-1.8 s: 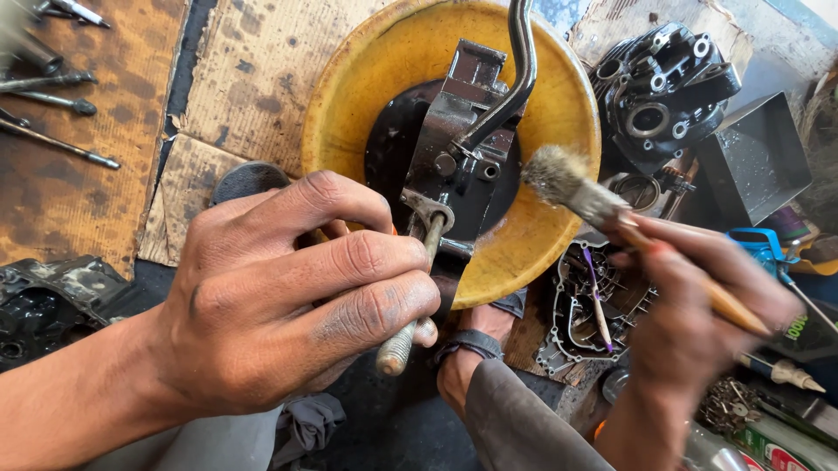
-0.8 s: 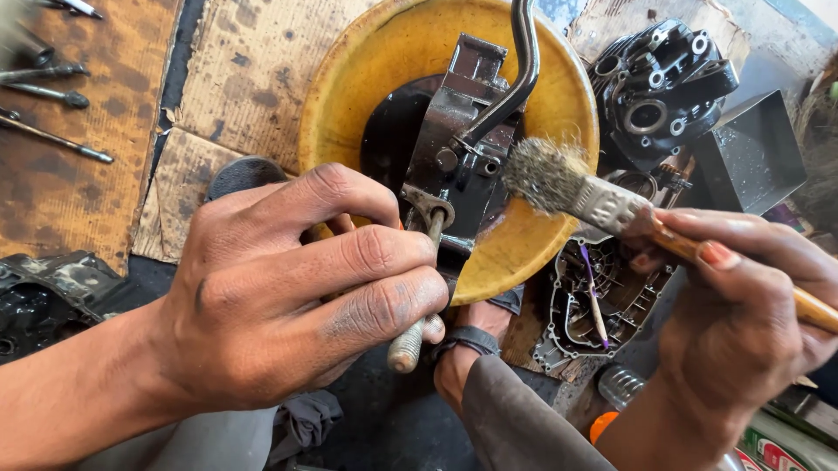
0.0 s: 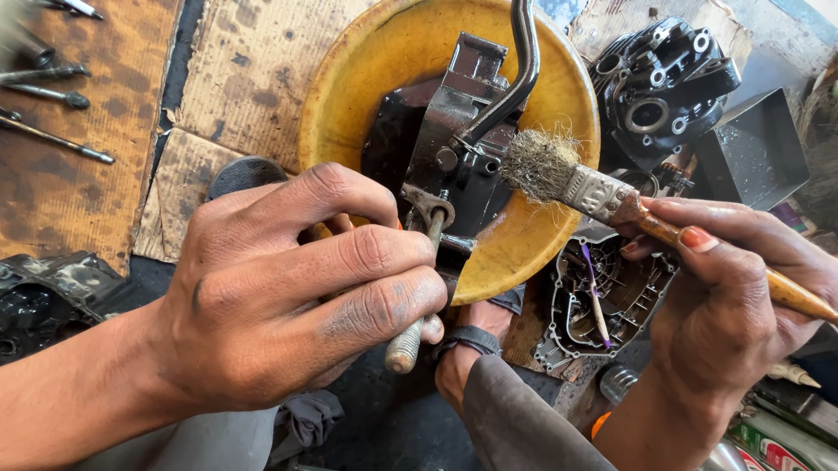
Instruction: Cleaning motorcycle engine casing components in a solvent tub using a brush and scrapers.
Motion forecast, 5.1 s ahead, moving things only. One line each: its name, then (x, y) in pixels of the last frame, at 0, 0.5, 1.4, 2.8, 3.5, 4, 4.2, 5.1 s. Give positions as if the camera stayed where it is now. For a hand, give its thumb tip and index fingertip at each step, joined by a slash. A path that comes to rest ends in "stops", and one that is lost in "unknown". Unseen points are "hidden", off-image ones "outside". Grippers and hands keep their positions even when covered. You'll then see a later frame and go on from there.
black engine crankcase half with long stud and hose: (458, 150) (459, 150) (487, 147) (671, 123) (546, 104) (608, 112) (605, 119) (591, 94)
wooden-handled paintbrush: (631, 212) (628, 212) (650, 233) (548, 253) (540, 250) (521, 223) (523, 192) (518, 238)
left hand: (447, 314)/(450, 272) (445, 314)/(448, 270) (514, 349)/(537, 326) (786, 50)/(774, 38) outside outside outside outside
right hand: (701, 248)/(675, 220) (698, 245)/(670, 216) (699, 266)/(680, 240) (559, 260)/(561, 250) (539, 254)/(542, 240) (517, 231)/(516, 214) (509, 207)/(512, 187) (514, 248)/(517, 229)

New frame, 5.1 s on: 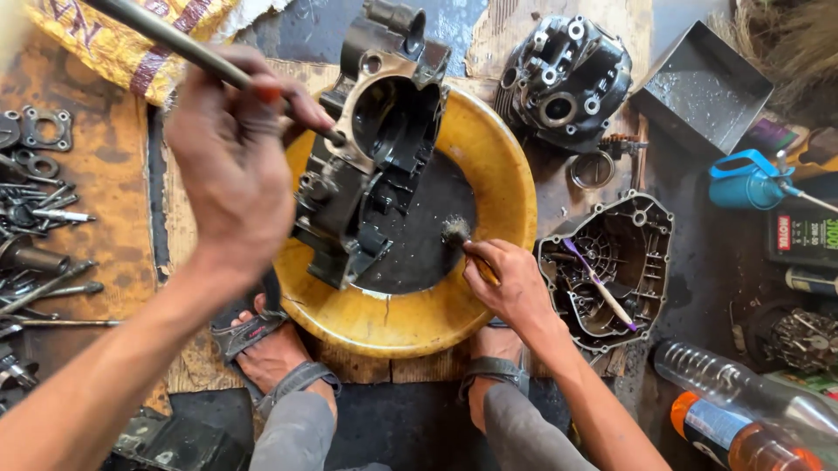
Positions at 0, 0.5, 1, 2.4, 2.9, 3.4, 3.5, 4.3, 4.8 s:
black engine crankcase half with long stud and hose: (367, 154) (378, 196) (375, 194) (359, 191) (356, 195) (362, 185) (362, 185) (352, 205) (365, 186)
wooden-handled paintbrush: (471, 253) (465, 251) (456, 227) (439, 213) (444, 213) (419, 256) (431, 239) (468, 235) (427, 246)
left hand: (267, 78)/(279, 75) (299, 78)/(303, 83) (274, 66)/(278, 69) (289, 124)/(272, 114) (286, 133)/(276, 131) (376, 196)/(281, 134) (389, 221)/(287, 152) (311, 246)/(267, 232) (360, 212)/(316, 181)
right hand: (470, 263)/(468, 244) (463, 265)/(462, 241) (456, 237)/(447, 222) (442, 228)/(432, 216) (451, 220)/(441, 206) (418, 266)/(405, 249) (424, 254)/(412, 237) (466, 245)/(461, 229) (430, 259)/(420, 236)

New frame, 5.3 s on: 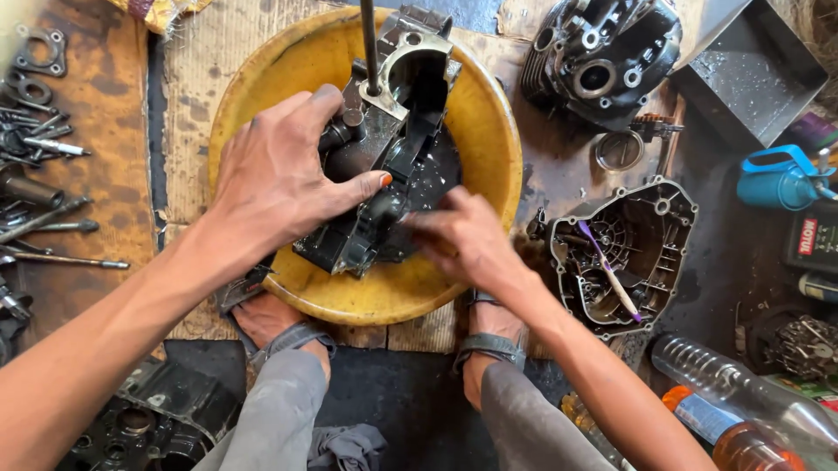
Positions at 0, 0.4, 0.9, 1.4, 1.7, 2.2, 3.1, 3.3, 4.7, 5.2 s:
wooden-handled paintbrush: (416, 226) (424, 216) (422, 209) (430, 215) (418, 225) (440, 212) (450, 190) (406, 242) (419, 220) (411, 237)
right hand: (420, 248)/(408, 221) (430, 232)/(415, 209) (424, 239)/(416, 210) (429, 241)/(419, 216) (424, 244)/(414, 219) (435, 227)/(433, 204) (441, 207)/(441, 185) (415, 247)/(409, 231) (422, 243)/(415, 221) (424, 249)/(414, 227)

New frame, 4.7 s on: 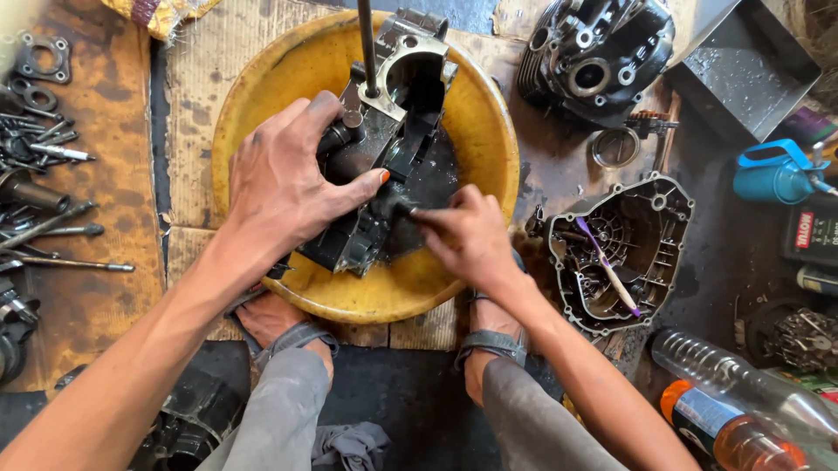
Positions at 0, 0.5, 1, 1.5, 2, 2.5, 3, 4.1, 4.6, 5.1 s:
wooden-handled paintbrush: (419, 218) (412, 236) (408, 248) (416, 246) (420, 236) (414, 239) (415, 236) (451, 182) (464, 191) (455, 125)
right hand: (423, 242)/(415, 220) (425, 248)/(414, 226) (418, 250)/(410, 230) (415, 242)/(414, 227) (421, 228)/(425, 219) (414, 234)/(415, 218) (415, 232)/(412, 217) (441, 204)/(437, 177) (461, 216)/(453, 197) (462, 173)/(457, 135)

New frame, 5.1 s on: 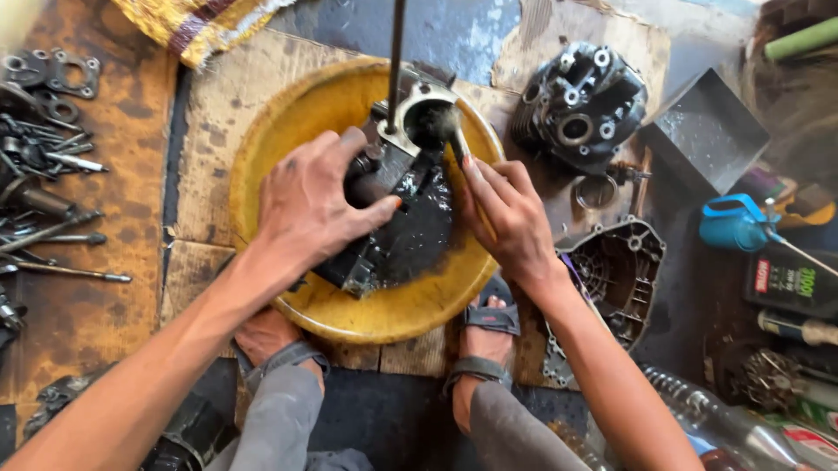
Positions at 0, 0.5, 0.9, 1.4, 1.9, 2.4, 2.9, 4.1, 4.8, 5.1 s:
wooden-handled paintbrush: (463, 160) (433, 206) (455, 232) (458, 183) (468, 215) (474, 170) (457, 177) (448, 227) (422, 253) (404, 270)
right hand: (466, 202)/(465, 168) (441, 232)/(437, 198) (458, 251)/(451, 226) (456, 207)/(447, 184) (468, 212)/(463, 196) (479, 196)/(474, 168) (466, 198)/(464, 166) (453, 240)/(447, 214) (423, 273)/(419, 245) (410, 275)/(398, 248)

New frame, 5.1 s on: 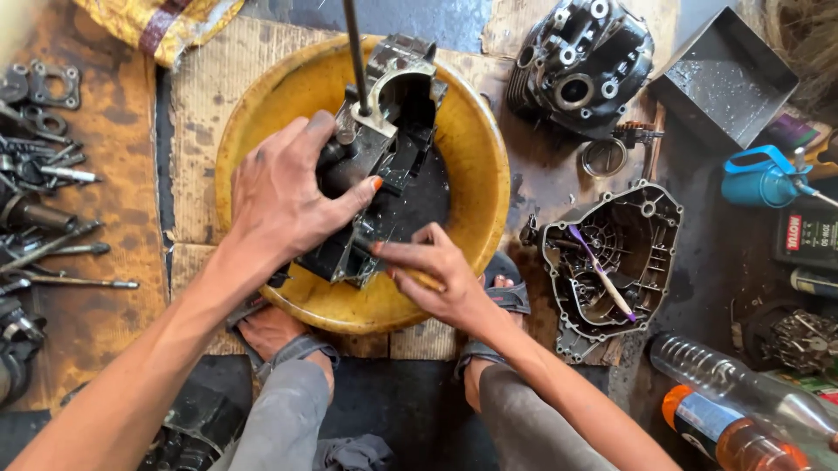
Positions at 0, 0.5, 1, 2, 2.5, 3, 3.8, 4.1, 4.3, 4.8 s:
black engine crankcase half with long stud and hose: (369, 162) (364, 178) (384, 172) (323, 150) (318, 150) (318, 155) (332, 112) (328, 125) (326, 123) (314, 118)
wooden-handled paintbrush: (393, 260) (438, 256) (439, 256) (437, 256) (435, 255) (434, 255) (436, 253) (444, 247) (437, 241) (403, 219)
left hand: (368, 187)/(330, 143) (399, 83)/(335, 33) outside (137, 111)/(183, 148) (301, 104)/(217, 43) (294, 153)/(239, 112) (318, 158)/(281, 96) (313, 172)/(275, 113) (310, 169)/(277, 111) (306, 171)/(268, 118)
right hand: (399, 265)/(384, 238) (433, 274)/(428, 247) (432, 278)/(429, 253) (432, 279)/(428, 249) (432, 279)/(427, 249) (432, 281)/(429, 249) (431, 273)/(429, 245) (436, 257)/(437, 233) (437, 249)/(434, 230) (405, 243)/(393, 221)

